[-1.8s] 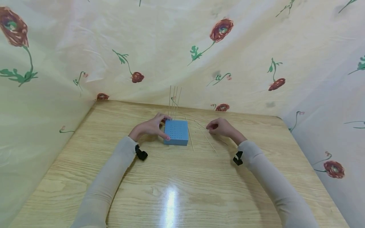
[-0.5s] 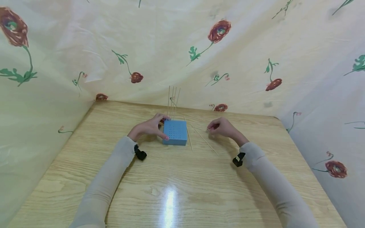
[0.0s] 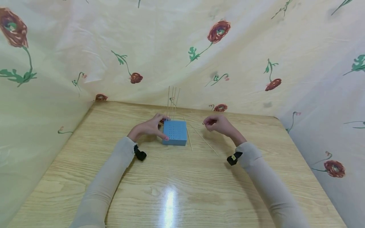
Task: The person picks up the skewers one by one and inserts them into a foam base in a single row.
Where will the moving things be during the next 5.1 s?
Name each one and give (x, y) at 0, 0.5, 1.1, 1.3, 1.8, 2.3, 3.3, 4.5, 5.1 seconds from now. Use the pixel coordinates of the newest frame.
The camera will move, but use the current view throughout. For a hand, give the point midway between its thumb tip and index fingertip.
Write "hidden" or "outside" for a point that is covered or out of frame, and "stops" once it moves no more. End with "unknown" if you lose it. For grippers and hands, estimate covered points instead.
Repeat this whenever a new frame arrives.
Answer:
thin wooden skewer: (203, 124) (198, 117) (193, 111) (191, 109) (187, 106) (184, 104) (181, 102) stops
right hand: (212, 125) (204, 119) (198, 114) (196, 112) (191, 110) (189, 106) (186, 104) stops

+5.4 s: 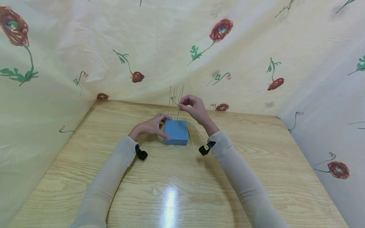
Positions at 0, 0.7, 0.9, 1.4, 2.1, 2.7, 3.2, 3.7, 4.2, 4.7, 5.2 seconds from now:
right hand: (185, 104) (185, 105) (185, 105) (185, 106) (185, 106) (185, 107) (186, 107) (186, 107) (187, 108) (195, 113) (203, 121)

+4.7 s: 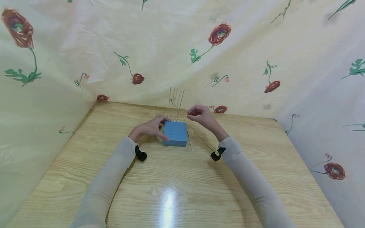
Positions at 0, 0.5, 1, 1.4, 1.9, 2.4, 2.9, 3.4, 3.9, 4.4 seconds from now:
thin wooden skewer: (204, 140) (204, 140) (204, 140) (204, 140) (203, 136) (206, 135) (206, 137) (206, 137) (207, 138) (206, 130)
right hand: (194, 115) (201, 123) (206, 132) (207, 137) (210, 137) (214, 137) (214, 139) (214, 140) (216, 140) (214, 132)

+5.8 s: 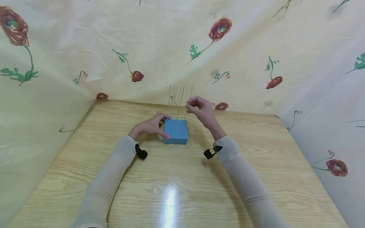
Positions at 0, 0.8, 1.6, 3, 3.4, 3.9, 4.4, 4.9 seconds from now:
right hand: (193, 105) (190, 104) (189, 105) (188, 106) (188, 106) (188, 106) (190, 107) (195, 115)

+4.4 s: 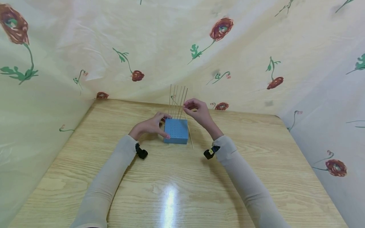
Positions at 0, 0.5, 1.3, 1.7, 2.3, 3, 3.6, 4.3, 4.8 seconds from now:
thin wooden skewer: (189, 133) (189, 133) (189, 133) (190, 132) (196, 128) (205, 130) (208, 133) stops
right hand: (190, 107) (195, 115) (196, 129) (195, 130) (202, 126) (213, 130) (216, 135) stops

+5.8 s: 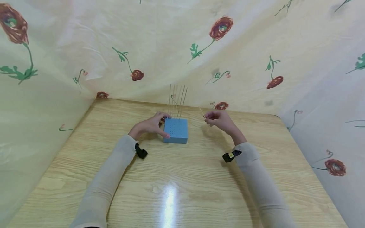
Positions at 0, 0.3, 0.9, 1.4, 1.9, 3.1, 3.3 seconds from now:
thin wooden skewer: (205, 118) (202, 114) (198, 105) (194, 102) (191, 101) stops
right hand: (211, 119) (208, 115) (202, 109) (198, 106) (195, 105) stops

